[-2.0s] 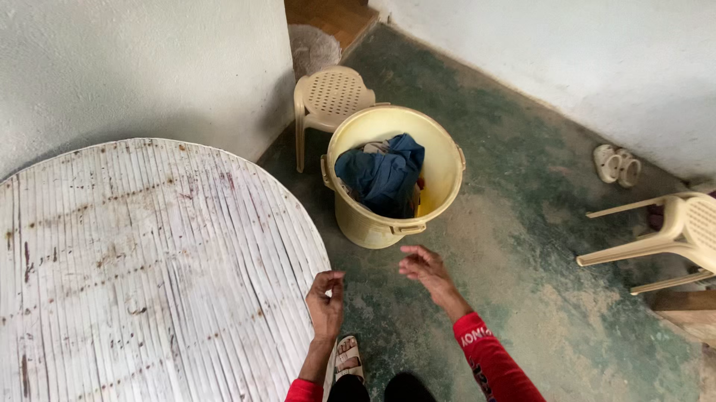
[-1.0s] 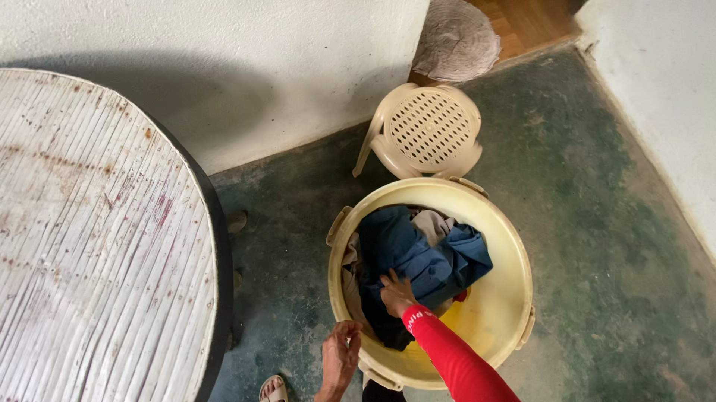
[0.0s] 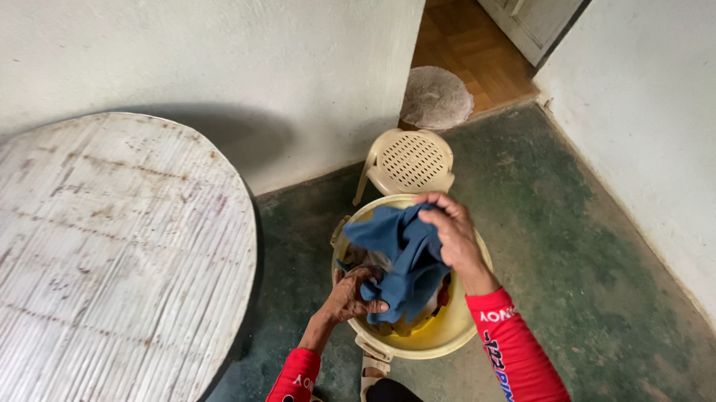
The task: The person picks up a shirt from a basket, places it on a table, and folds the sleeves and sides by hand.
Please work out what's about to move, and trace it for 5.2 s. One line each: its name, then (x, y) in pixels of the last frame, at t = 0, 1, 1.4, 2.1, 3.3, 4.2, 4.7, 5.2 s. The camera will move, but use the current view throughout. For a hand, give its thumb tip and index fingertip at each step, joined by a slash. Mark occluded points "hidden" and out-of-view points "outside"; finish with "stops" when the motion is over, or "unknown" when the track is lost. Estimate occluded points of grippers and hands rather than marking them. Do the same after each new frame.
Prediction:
dark blue T-shirt: (403, 257) (273, 254) (147, 286) (91, 335) (177, 316) (81, 315) outside outside
left hand: (387, 314)/(381, 278) (79, 310)/(84, 263) outside outside outside outside outside outside
right hand: (422, 214)/(418, 203) (438, 137)/(439, 131) (346, 153)/(331, 114) (165, 249)/(192, 206) (208, 212)/(240, 209) (108, 111)/(116, 118) (18, 109)/(14, 111) outside

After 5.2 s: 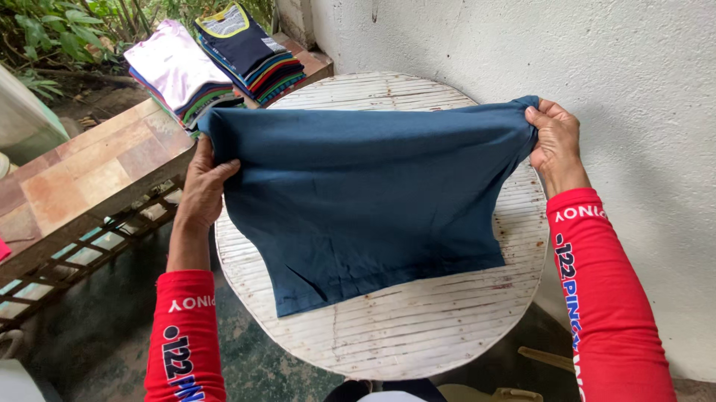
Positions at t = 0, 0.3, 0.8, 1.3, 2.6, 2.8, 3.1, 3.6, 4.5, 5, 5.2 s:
dark blue T-shirt: (364, 195) (371, 182) (371, 197) (371, 207) (387, 246) (393, 249) (395, 247) (393, 243) (387, 237) stops
left hand: (238, 162)/(219, 116) (248, 150)/(225, 110) (261, 163)/(222, 132) (285, 254)/(257, 258) (312, 355)/(302, 340) (393, 317)/(389, 294) (343, 316)/(319, 293) (375, 281)/(356, 259) (347, 235)/(324, 214) (308, 231)/(275, 223) (290, 252)/(262, 254)
right hand: (527, 107)/(529, 102) (519, 92)/(520, 87) (469, 106)/(470, 97) (469, 194)/(484, 184) (514, 280)/(528, 263) (406, 304)/(404, 284) (466, 279)/(477, 252) (416, 269)/(422, 240) (426, 224)/(433, 198) (462, 203)/(479, 184) (477, 218)/(496, 205)

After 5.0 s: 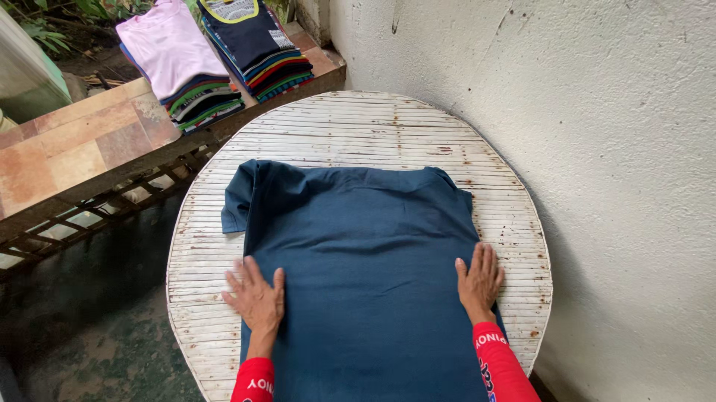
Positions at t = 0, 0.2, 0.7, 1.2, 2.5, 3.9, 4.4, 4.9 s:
dark blue T-shirt: (364, 285) (365, 287) (370, 294) (376, 334) (376, 326) (368, 310) (367, 312) (368, 300)
left hand: (281, 270)/(246, 257) (259, 290)/(228, 288) (256, 317)/(249, 324) outside/(254, 384) (263, 233)/(263, 225) (244, 246)/(238, 249) (271, 261)/(263, 255) (259, 226)/(246, 229)
right hand: (457, 259)/(479, 242) (470, 279)/(494, 267) (489, 305)/(502, 303) (513, 376)/(519, 374) (473, 271)/(464, 244) (539, 243)/(530, 238) (452, 228)/(452, 221) (460, 217)/(464, 213)

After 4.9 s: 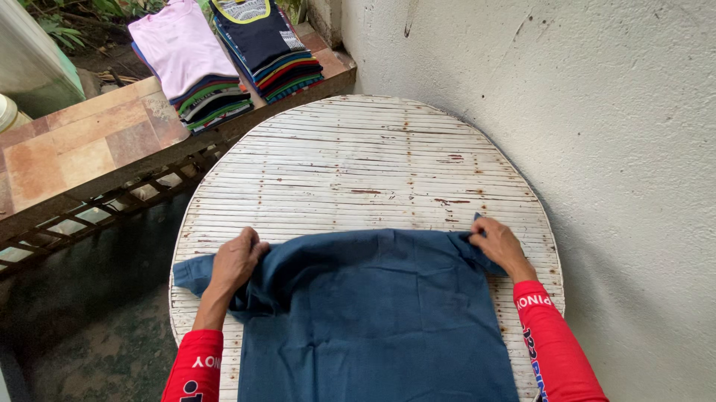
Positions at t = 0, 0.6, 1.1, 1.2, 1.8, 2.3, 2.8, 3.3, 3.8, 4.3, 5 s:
dark blue T-shirt: (375, 320) (369, 305) (368, 300) (369, 298) (360, 272) (362, 269) (356, 259) (359, 255) (358, 249) (359, 251) (350, 258)
left hand: (266, 243)/(253, 245) (263, 223)/(250, 229) (280, 252)/(269, 239) (281, 250)/(273, 235) (246, 183)/(232, 175) (263, 173)/(259, 171) (336, 210)/(325, 188) (332, 203)/(314, 177) (329, 201)/(313, 177) (262, 214)/(250, 202) (200, 241)/(196, 236)
right hand: (472, 238)/(476, 234) (466, 242)/(470, 238) (440, 220)/(445, 204) (438, 219)/(443, 207) (479, 160)/(489, 146) (453, 164)/(464, 160) (367, 231)/(371, 204) (352, 205)/(362, 177) (332, 198)/(325, 176) (316, 192)/(315, 168) (317, 193)/(317, 170)

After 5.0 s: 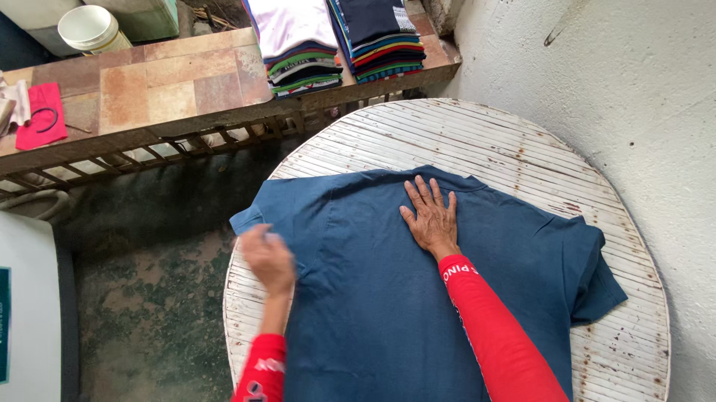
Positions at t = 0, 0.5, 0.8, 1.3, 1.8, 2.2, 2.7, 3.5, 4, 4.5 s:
dark blue T-shirt: (425, 296) (426, 290) (431, 288) (436, 287) (430, 285) (424, 281) (428, 282) (432, 280) stops
left hand: (273, 232)/(271, 226) (351, 212)/(327, 186) (383, 206)/(369, 177) (378, 200)/(360, 170) (462, 236)/(470, 206) (549, 263)/(546, 232) (554, 266)/(545, 230) stops
right hand: (401, 208)/(407, 182) (401, 207)/(407, 181) (403, 209)/(409, 182) (445, 260)/(455, 230) (512, 236)/(525, 216) (596, 291)/(622, 291) (650, 323)/(671, 327) (631, 303)/(662, 295) (610, 266)/(631, 249) (616, 307)/(640, 291)

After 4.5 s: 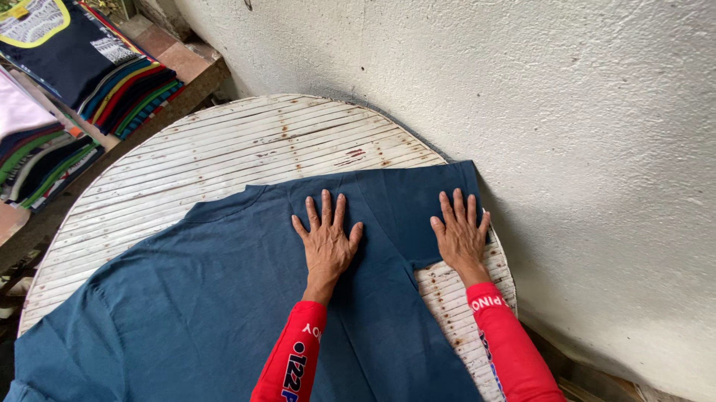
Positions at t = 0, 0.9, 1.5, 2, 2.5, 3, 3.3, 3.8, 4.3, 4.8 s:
dark blue T-shirt: (263, 307) (271, 313) (273, 320) (272, 315) (272, 317) (281, 318) (278, 317) (267, 322) (266, 321) (271, 332)
left hand: (361, 223)/(339, 196) (405, 275)/(408, 246) (418, 274)/(418, 271) (412, 267)/(419, 263) (392, 284)/(389, 257) (330, 281)/(316, 250) (187, 295)/(152, 275) (184, 297)/(150, 279) (182, 299)/(153, 279) (187, 294)/(155, 276)
right hand: (432, 218)/(443, 193) (395, 339)/(411, 305) (440, 341)/(448, 342) (385, 334)/(400, 305) (397, 311)/(423, 283) (366, 293)/(388, 263) (361, 293)/(383, 263) (197, 284)/(190, 251) (161, 269)/(148, 242) (302, 378)/(303, 343)

